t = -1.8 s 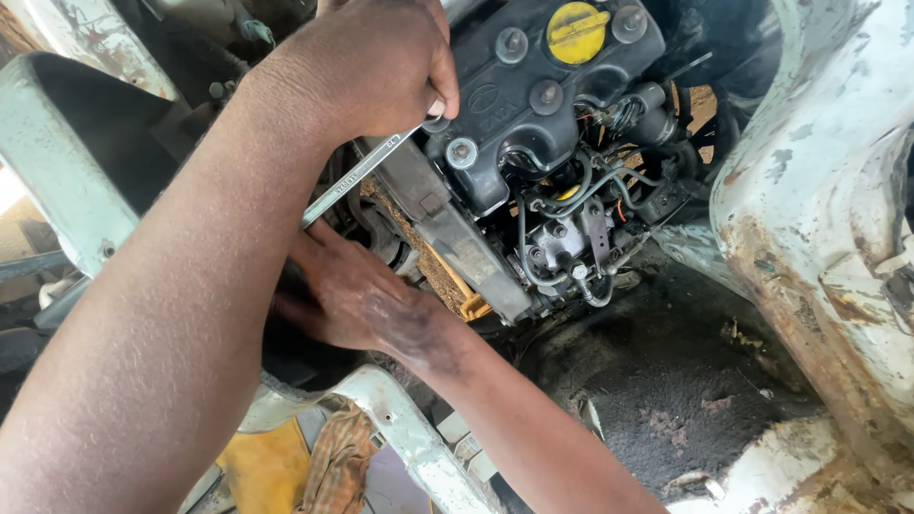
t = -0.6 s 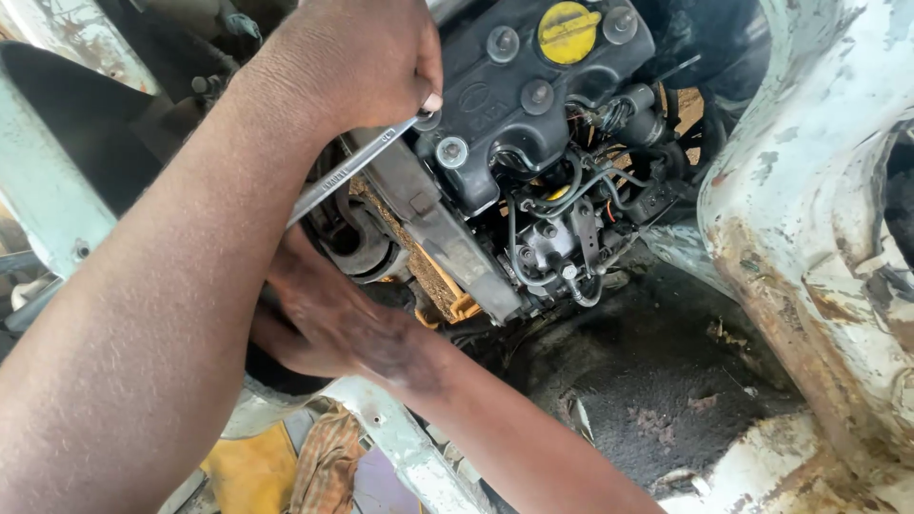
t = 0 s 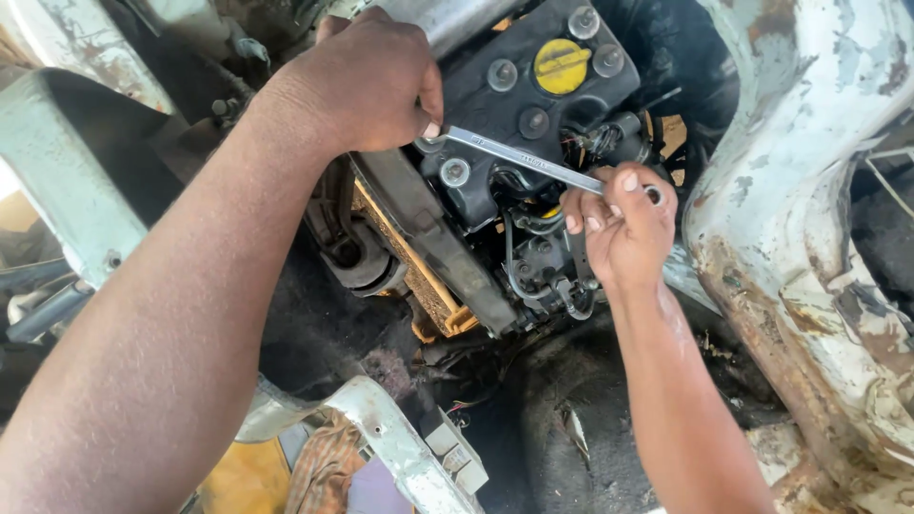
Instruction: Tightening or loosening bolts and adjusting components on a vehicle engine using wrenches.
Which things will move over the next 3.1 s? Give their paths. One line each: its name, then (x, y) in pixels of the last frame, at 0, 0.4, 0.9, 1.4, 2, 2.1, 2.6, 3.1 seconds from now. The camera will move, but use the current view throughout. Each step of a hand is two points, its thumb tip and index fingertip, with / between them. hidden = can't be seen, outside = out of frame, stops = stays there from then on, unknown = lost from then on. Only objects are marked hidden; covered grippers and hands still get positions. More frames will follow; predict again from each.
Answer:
long silver ring wrench: (543, 166) (386, 231) (488, 219) (428, 234) (337, 179) (337, 176) (543, 141) (545, 61)
left hand: (420, 126)/(431, 121) (430, 120)/(435, 123) (416, 113)/(429, 119) (418, 113)/(432, 120) (425, 120)/(432, 121) (426, 118)/(433, 120) (423, 127)/(424, 117) outside
right hand: (623, 187)/(616, 223) (330, 405)/(327, 308) (507, 309)/(505, 300) (393, 368)/(398, 323) (251, 318)/(242, 246) (250, 307)/(239, 259) (627, 150)/(623, 155) outside

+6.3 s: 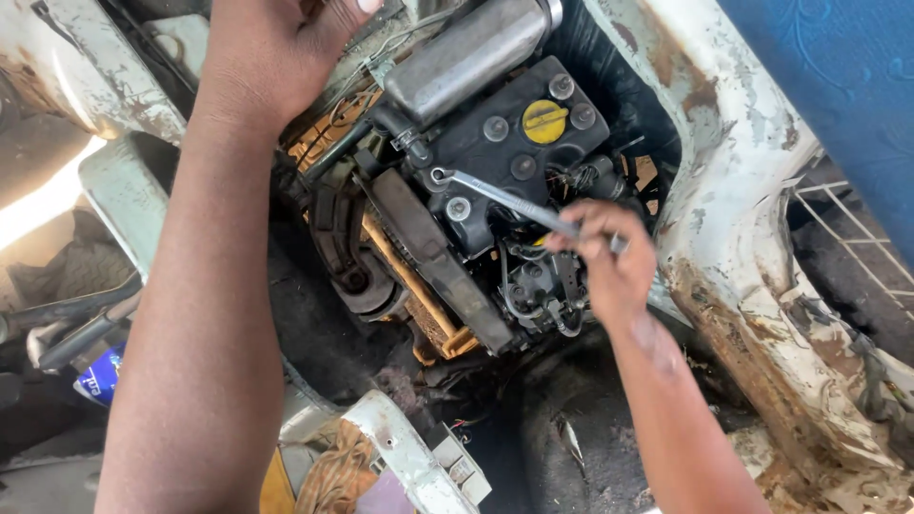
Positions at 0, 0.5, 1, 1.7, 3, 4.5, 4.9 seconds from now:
long silver ring wrench: (526, 208) (421, 104) (395, 242) (583, 301) (400, 249) (546, 182) (566, 341)
dark bolt with washer: (437, 177) (436, 174) (435, 170) (435, 170) (440, 173) (441, 163) (443, 153)
left hand: outside outside outside (463, 158)/(461, 140) (438, 153)/(451, 158) (447, 142)/(457, 145) (433, 175)/(451, 153)
right hand: (582, 227)/(579, 223) outside (312, 314)/(322, 308) (630, 274)/(622, 282) (339, 370)/(348, 344) (620, 207)/(604, 229) (623, 363)/(613, 379)

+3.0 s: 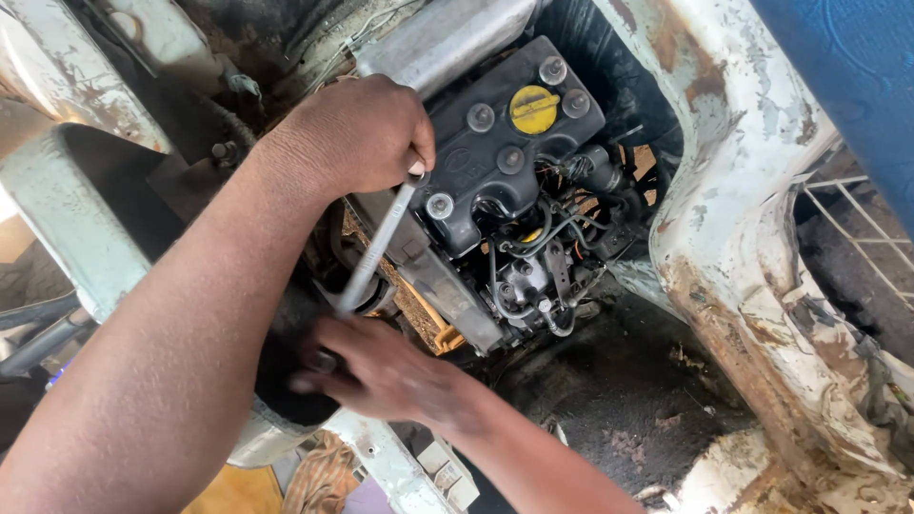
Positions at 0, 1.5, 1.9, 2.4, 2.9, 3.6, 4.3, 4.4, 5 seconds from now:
long silver ring wrench: (368, 264) (523, 190) (550, 353) (515, 381) (511, 398) stops
dark bolt with washer: (417, 177) (409, 172) (413, 159) (430, 170) (426, 164) (431, 170) (434, 168) (430, 165) (426, 160)
left hand: (406, 160)/(421, 164) (413, 150)/(426, 151) (403, 183)/(422, 158) (433, 174)/(421, 153) (414, 182)/(444, 153) (426, 170)/(432, 153) (422, 196)/(439, 145) (418, 192)/(430, 140) (414, 181)/(428, 139)
right hand: (306, 393)/(316, 365) (601, 217)/(586, 240) (610, 378)/(600, 393) (540, 385)/(554, 395) (522, 399)/(535, 404) (523, 405)/(538, 408) stops

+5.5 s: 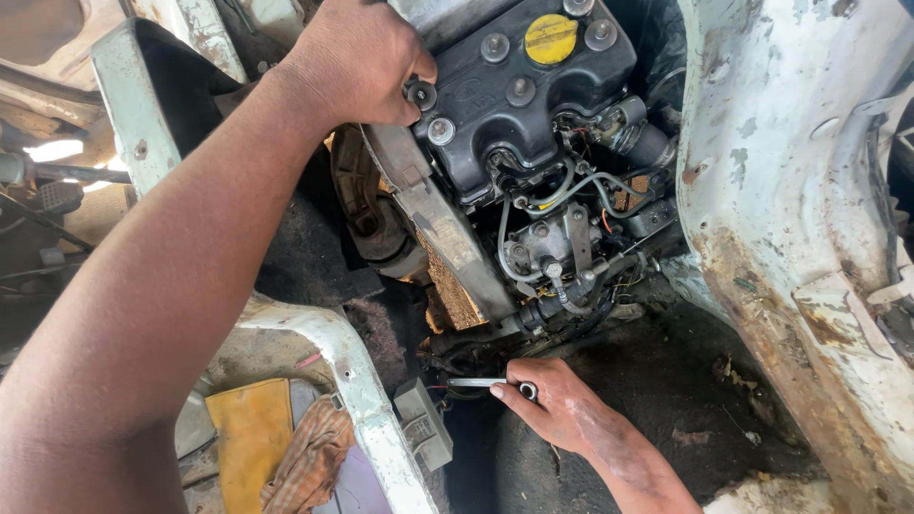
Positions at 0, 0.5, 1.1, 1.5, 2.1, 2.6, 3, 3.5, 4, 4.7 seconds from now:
long silver ring wrench: (484, 383) (484, 380) (490, 393) (506, 415) (500, 404) (501, 402) (499, 402) (505, 403) (510, 404) (532, 352)
dark bolt with washer: (423, 94) (420, 90) (425, 85) hidden hidden hidden hidden (373, 9) outside (355, 368)
left hand: (400, 112)/(420, 73) (406, 108)/(426, 62) (408, 105)/(428, 62) (387, 44)/(399, 51) (387, 77)/(384, 62) (398, 94)/(393, 59) (396, 80)/(389, 41) (373, 49)/outside outside (348, 374)/(347, 367)
right hand: (493, 393)/(511, 401) (493, 391)/(512, 397) (504, 422)/(533, 427) (516, 461)/(537, 461) (507, 446)/(529, 438) (514, 445)/(532, 431) (509, 446)/(527, 434) (519, 446)/(539, 437) (525, 439)/(546, 432) (555, 381)/(577, 384)

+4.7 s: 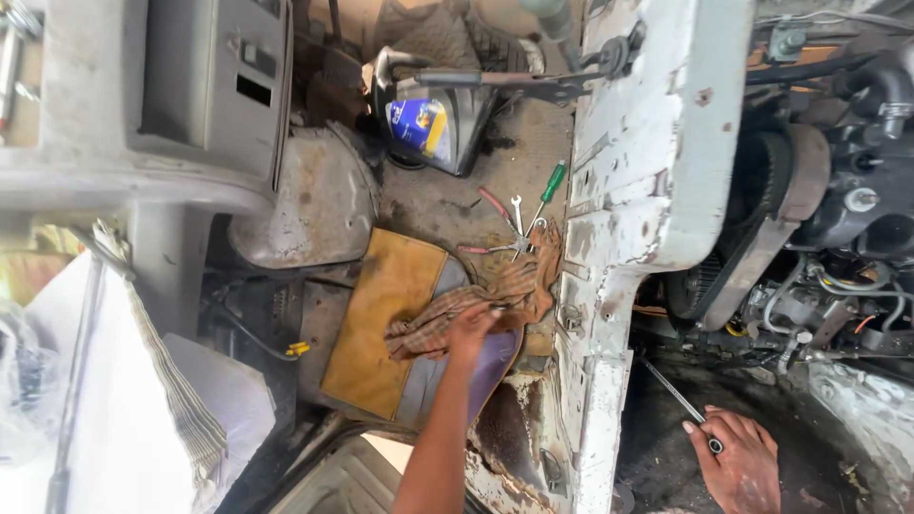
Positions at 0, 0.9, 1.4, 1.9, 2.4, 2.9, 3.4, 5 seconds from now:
long silver ring wrench: (678, 398) (696, 407) (696, 407) (701, 406) (701, 402) (697, 400) (694, 403) hidden
dark bolt with washer: (498, 311) (453, 230) stops
left hand: (495, 314)/(492, 306) (453, 234)/(449, 238) (457, 233)/(452, 215) (455, 234)/(447, 210) (440, 230)/(441, 216) (451, 238)/(452, 223) (450, 234)/(451, 216) unknown
right hand: (692, 429)/(703, 439) (704, 434)/(723, 447) (705, 435)/(725, 452) (709, 432)/(728, 448) (709, 429)/(729, 446) (706, 428)/(725, 445) (704, 433)/(722, 449) (677, 322)/(681, 307)

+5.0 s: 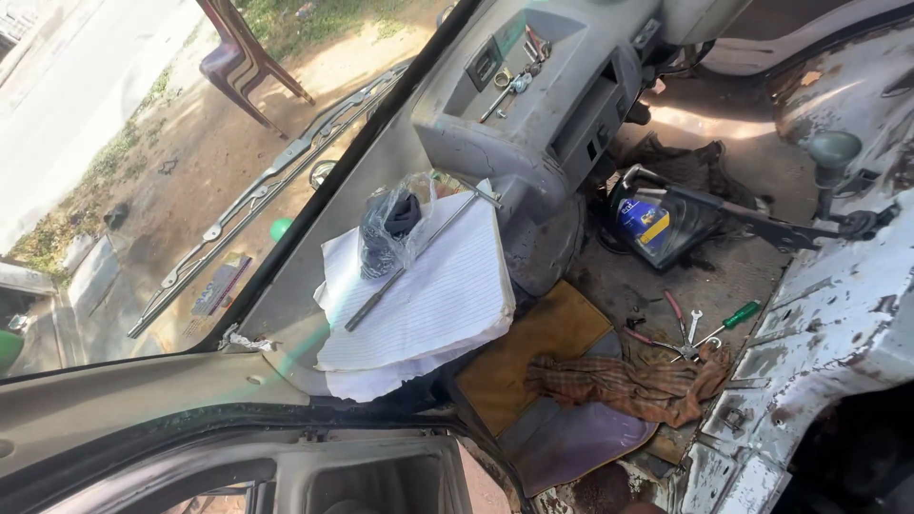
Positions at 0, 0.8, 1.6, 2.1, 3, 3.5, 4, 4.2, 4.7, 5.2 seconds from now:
right hand: (800, 512)/(809, 501) outside (886, 502)/outside (873, 409)/(907, 393) outside outside outside outside outside outside

